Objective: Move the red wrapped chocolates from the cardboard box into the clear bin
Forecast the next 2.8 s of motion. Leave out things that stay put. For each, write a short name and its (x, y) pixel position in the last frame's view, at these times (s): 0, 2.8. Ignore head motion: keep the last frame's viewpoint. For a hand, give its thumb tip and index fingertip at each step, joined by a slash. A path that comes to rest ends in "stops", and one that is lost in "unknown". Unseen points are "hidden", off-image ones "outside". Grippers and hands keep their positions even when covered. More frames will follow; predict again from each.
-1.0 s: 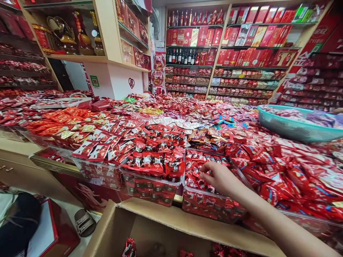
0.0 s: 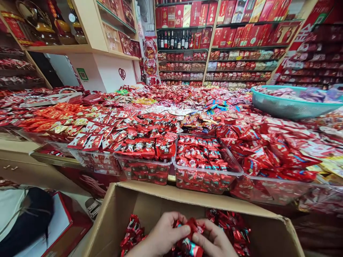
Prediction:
handful of red wrapped chocolates: (190, 239) (192, 222)
left hand: (191, 228)/(188, 226) (194, 221)/(194, 223)
right hand: (194, 235)/(190, 229) (200, 229)/(204, 232)

